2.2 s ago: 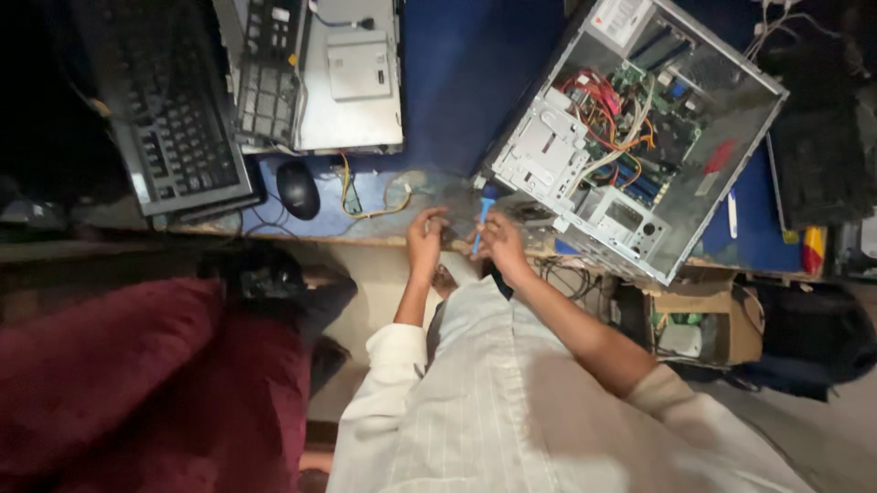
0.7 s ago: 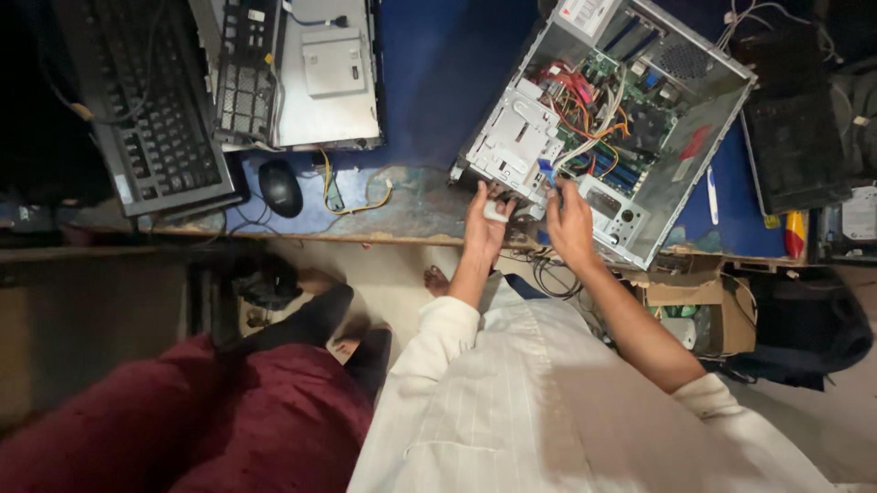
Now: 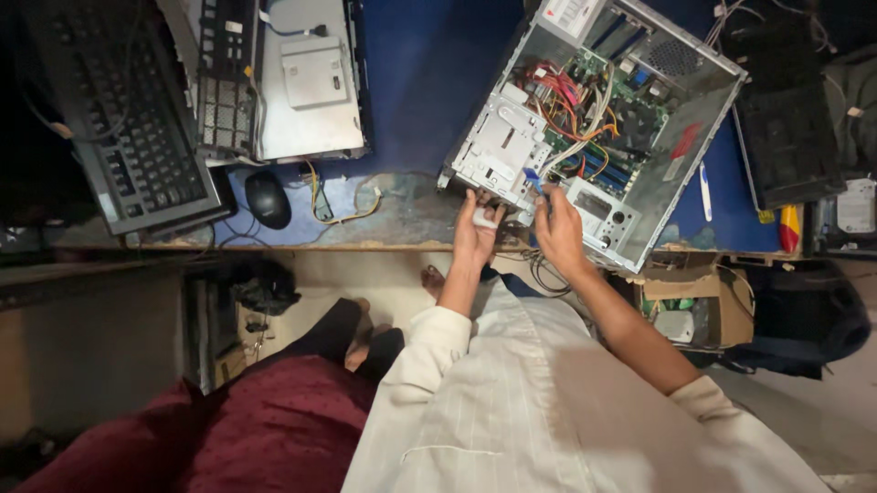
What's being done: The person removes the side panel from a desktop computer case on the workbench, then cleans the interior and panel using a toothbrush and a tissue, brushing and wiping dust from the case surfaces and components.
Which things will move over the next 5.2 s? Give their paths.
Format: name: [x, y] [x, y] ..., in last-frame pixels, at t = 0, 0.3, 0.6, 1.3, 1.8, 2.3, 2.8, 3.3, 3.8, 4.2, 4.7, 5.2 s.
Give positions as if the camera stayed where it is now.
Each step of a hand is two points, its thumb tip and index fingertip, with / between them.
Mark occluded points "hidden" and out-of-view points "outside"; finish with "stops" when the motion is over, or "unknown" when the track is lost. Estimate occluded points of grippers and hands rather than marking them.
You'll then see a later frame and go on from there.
blue cleaning brush: [537, 188] [540, 188] [539, 185] [543, 178] [544, 175] [548, 172] [539, 182] [525, 188] stops
white tissue: [484, 218] [481, 217] [469, 221] [445, 193] [425, 170] [457, 213] [462, 180] [450, 192] [453, 192] [445, 199] [454, 191] [450, 199]
left hand: [467, 186]/[481, 183] [459, 181]/[485, 187] [461, 177]/[469, 190] [459, 191]/[433, 163] [458, 175]/[423, 152] [453, 199]/[439, 202] [469, 189]/[450, 182] [450, 192]/[439, 190] [452, 190]/[446, 190] [445, 186]/[438, 190] [456, 193]/[449, 190] [448, 185]/[441, 187]
right hand: [540, 201]/[544, 190] [542, 200]/[544, 187] [542, 198]/[545, 184] [547, 195]/[549, 185] [545, 192]/[549, 182] [551, 188]/[555, 177] [542, 196]/[544, 186] [529, 200]/[532, 190] stops

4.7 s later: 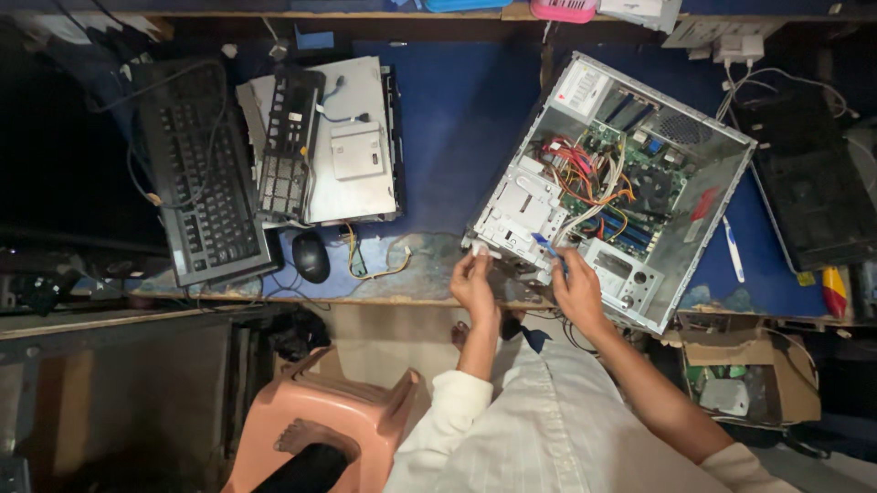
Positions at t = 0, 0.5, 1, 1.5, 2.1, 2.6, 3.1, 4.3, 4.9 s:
white tissue: [480, 249] [476, 257] [453, 239] [466, 231] [451, 236] [473, 273] [501, 259] [515, 266] [522, 272]
left hand: [481, 251]/[476, 249] [474, 244]/[469, 246] [450, 237]/[445, 226] [463, 240]/[467, 229] [453, 230]/[451, 219] [476, 268]/[464, 262] [504, 256]/[500, 258] [525, 271]/[525, 274] [520, 262]/[528, 275]

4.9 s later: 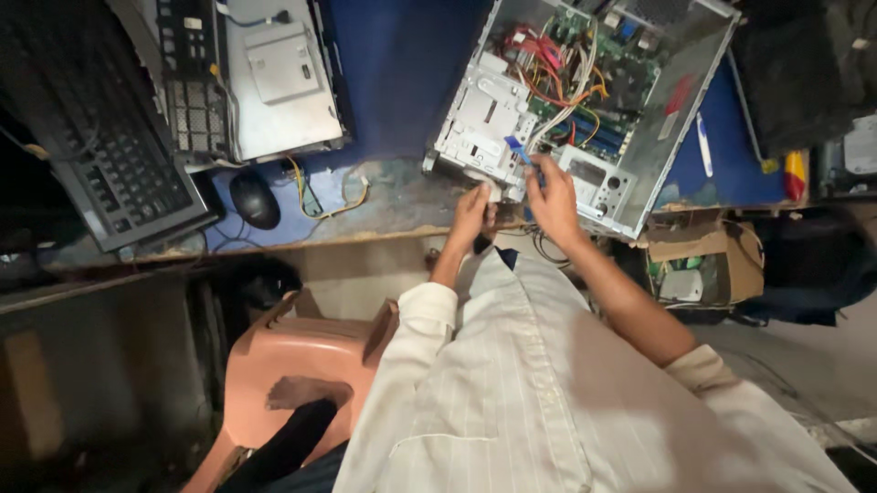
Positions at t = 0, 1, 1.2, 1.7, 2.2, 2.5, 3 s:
blue cleaning brush: [522, 155] [535, 151] [585, 165] [670, 149] [631, 237] [512, 254] [479, 228]
white tissue: [491, 190] [507, 172] [553, 180] [649, 159] hidden hidden hidden
left hand: [488, 179]/[498, 193] [507, 189]/[501, 195] [560, 207]/[541, 205] [563, 247]/[573, 207] [493, 213]/[503, 200] [509, 200]/[521, 190] [493, 186]/[503, 180]
right hand: [530, 172]/[532, 161] [534, 166]/[529, 161] [565, 188]/[565, 181] [661, 149]/[660, 141] [623, 233]/[614, 237] [510, 267]/[505, 261] [478, 229]/[471, 227]

